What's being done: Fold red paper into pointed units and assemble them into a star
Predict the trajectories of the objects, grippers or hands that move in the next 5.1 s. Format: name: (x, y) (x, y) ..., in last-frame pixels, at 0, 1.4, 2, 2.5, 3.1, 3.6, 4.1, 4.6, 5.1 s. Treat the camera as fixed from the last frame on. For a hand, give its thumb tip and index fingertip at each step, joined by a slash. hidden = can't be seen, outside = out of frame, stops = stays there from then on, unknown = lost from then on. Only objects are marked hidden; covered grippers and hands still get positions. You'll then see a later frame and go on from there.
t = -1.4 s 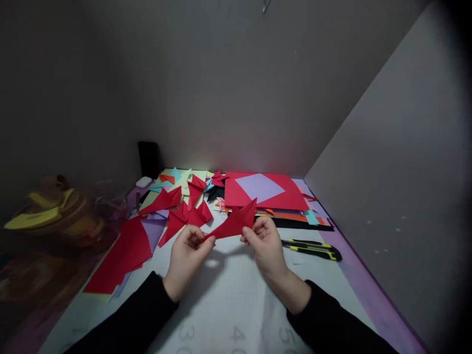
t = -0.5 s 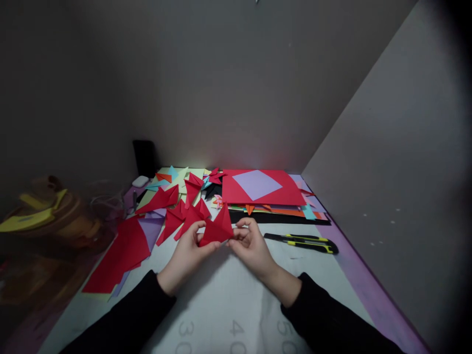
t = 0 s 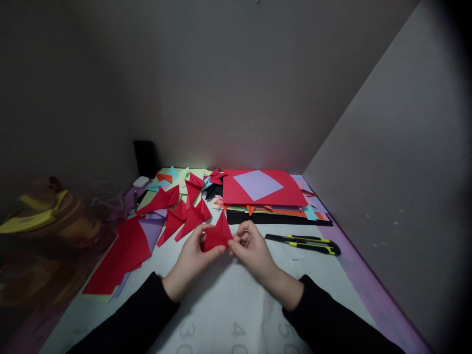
red folded pointed paper unit: (218, 235) (213, 247) (217, 232) (230, 225) (222, 258) (215, 236) (217, 226) (230, 233) (233, 240)
left hand: (224, 245)/(215, 230) (212, 230)/(207, 230) (225, 247)/(216, 227) (223, 247)/(215, 230) (220, 243)/(214, 231) (209, 230)/(200, 234) (203, 225)/(204, 231) (214, 236)/(213, 241) (216, 239)/(213, 222)
right hand: (229, 240)/(239, 235) (227, 243)/(235, 253) (225, 243)/(226, 244) (234, 229)/(236, 233) (227, 248)/(232, 255) (223, 249)/(233, 258) (232, 241)/(237, 216) (238, 233)/(237, 217) (236, 232)/(239, 234)

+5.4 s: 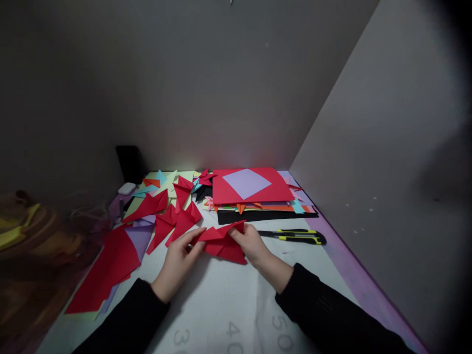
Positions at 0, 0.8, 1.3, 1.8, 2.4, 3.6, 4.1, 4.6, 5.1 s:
red folded pointed paper unit: (223, 242) (212, 230) (208, 237) (215, 242) (213, 249) (217, 254) (219, 260) (217, 244) (217, 252)
left hand: (205, 242)/(206, 230) (198, 232)/(197, 222) (194, 229)/(187, 216) (208, 241)/(199, 222) (201, 241)/(202, 238) (204, 253)/(214, 249) (215, 255)/(219, 248) (211, 251)/(214, 244) (212, 252)/(216, 253)
right hand: (229, 226)/(227, 233) (222, 238)/(221, 230) (222, 246)/(214, 241) (218, 246)/(218, 240) (225, 246)/(216, 248) (222, 244)/(220, 248) (224, 247)/(220, 253) (220, 249)/(217, 249) (219, 247)/(222, 252)

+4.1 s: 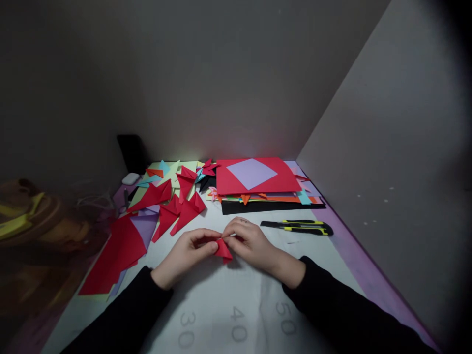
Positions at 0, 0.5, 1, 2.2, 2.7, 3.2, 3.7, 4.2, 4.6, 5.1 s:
red folded pointed paper unit: (223, 249) (221, 234) (221, 241) (215, 244) (220, 234) (225, 232) (218, 249) (198, 230) (198, 229) (214, 256)
left hand: (219, 244)/(223, 238) (215, 241)/(218, 234) (216, 242)/(220, 242) (209, 232)/(210, 241) (216, 236)/(192, 208) (211, 229)/(198, 212) (217, 234)/(205, 218) (195, 218)/(185, 211) (193, 216)/(184, 211) (209, 230)/(202, 220)
right hand: (228, 237)/(225, 242) (224, 238)/(222, 239) (223, 236)/(226, 241) (226, 235)/(223, 241) (227, 229)/(231, 236) (230, 224)/(237, 231) (218, 238)/(230, 244) (215, 252)/(225, 255) (225, 242)/(232, 248) (216, 241)/(227, 247)

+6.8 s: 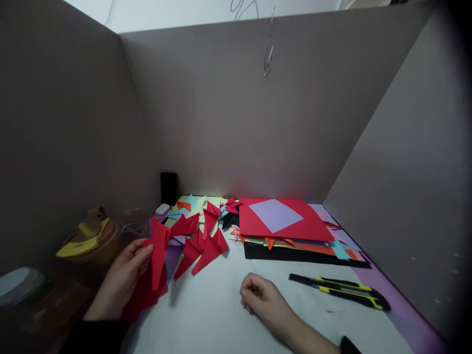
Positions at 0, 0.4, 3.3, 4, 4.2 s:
red folded pointed paper unit: (159, 247) (159, 261) (180, 270) stops
red square paper sheet: hidden hidden (269, 248) (247, 272) (249, 280)
lavender square paper sheet: (275, 214) (275, 214) hidden (287, 231) (285, 222)
left hand: (158, 249)/(154, 246) (146, 256)/(149, 250) unknown
right hand: (240, 292)/(243, 298) (240, 294)/(243, 299) (290, 238)/(281, 230) (308, 239)/(310, 242) (307, 228)/(309, 229)

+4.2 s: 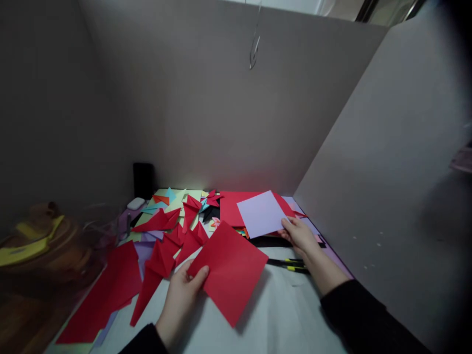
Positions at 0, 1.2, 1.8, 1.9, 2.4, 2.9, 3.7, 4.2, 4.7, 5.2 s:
red square paper sheet: (229, 269) (235, 287) (226, 276) (226, 276) (223, 271) (228, 277) stops
lavender square paper sheet: (262, 213) (237, 215) (237, 215) (236, 215) (252, 208) stops
left hand: (212, 265)/(210, 259) (210, 278)/(215, 273) (214, 282)/(212, 283) (213, 282)/(211, 283) (210, 278)/(209, 278) (215, 284)/(212, 287) (213, 285)/(210, 287) (212, 284)/(208, 290) (212, 285)/(209, 292) (211, 280)/(207, 290)
right hand: (280, 218)/(281, 219) (262, 267)/(268, 279) (261, 234)/(257, 234) (259, 228)/(255, 230) (267, 244)/(265, 243) (254, 267)/(260, 277) (254, 270)/(260, 269) (253, 270)/(255, 270) (253, 270)/(255, 270) (252, 271)/(259, 278)

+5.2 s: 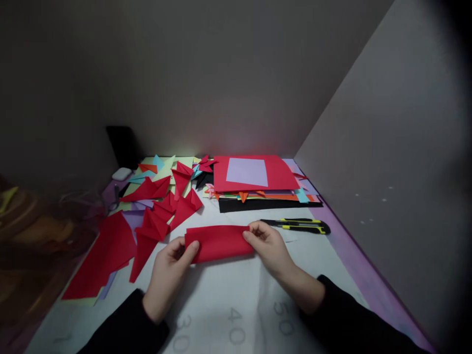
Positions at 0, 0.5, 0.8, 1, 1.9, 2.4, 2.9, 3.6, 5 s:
red square paper sheet: (219, 243) (219, 243) (220, 244) (219, 244) (219, 246) (218, 245) (218, 246) (216, 248) (215, 259)
left hand: (199, 244)/(197, 253) (189, 242)/(181, 245) (189, 241)/(179, 244) (189, 242)/(179, 246) (189, 244)/(177, 250) (188, 243)/(177, 249) (187, 241)/(183, 240) (187, 240)/(187, 242) (202, 256)/(215, 248)
right hand: (242, 233)/(249, 238) (245, 233)/(250, 238) (245, 234)/(250, 238) (245, 234)/(250, 238) (244, 234)/(249, 239) (243, 234)/(248, 239) (242, 234)/(248, 239) (241, 236)/(248, 243) (230, 254)/(217, 251)

